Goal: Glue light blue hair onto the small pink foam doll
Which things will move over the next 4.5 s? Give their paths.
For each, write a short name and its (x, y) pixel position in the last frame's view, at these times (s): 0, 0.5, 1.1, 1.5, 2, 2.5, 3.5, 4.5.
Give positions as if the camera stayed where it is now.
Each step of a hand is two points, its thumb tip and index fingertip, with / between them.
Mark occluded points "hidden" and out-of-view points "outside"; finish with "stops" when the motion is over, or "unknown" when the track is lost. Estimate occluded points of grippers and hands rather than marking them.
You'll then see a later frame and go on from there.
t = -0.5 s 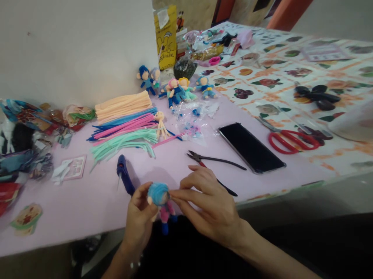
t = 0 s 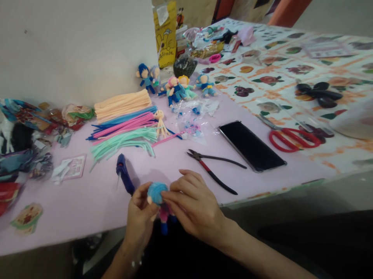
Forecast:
small pink doll with light blue hair: (161, 205) (161, 203) (161, 204) (164, 209) (160, 207) (156, 204) (142, 227) (109, 196)
left hand: (158, 201)/(149, 184) (158, 201)/(148, 184) (161, 202)/(152, 185) (149, 195)/(151, 182) (145, 186)/(153, 183) (156, 194)/(149, 182) (138, 217)/(135, 197) (101, 186)/(100, 181)
right hand: (171, 193)/(163, 197) (171, 197)/(162, 196) (174, 196)/(161, 195) (180, 179)/(187, 186) (173, 178)/(172, 186) (164, 190)/(161, 193) (167, 179)/(171, 185) (147, 170)/(147, 171)

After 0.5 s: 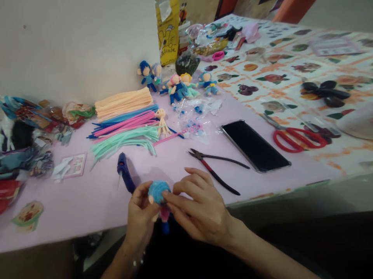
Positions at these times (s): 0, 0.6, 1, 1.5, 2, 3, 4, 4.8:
small pink doll with light blue hair: (163, 204) (163, 205) (165, 209) (161, 207) (158, 205) (143, 227) (110, 195) (113, 195)
left hand: (160, 201)/(150, 183) (162, 202)/(153, 184) (150, 195)/(152, 182) (146, 186)/(154, 183) (157, 194)/(150, 182) (139, 217)/(136, 197) (102, 185)/(101, 180) (106, 184)/(104, 180)
right hand: (173, 198)/(164, 197) (176, 197)/(163, 196) (183, 179)/(190, 187) (175, 178)/(174, 186) (165, 190)/(163, 194) (169, 179)/(173, 186) (148, 169)/(148, 170) (144, 160)/(146, 160)

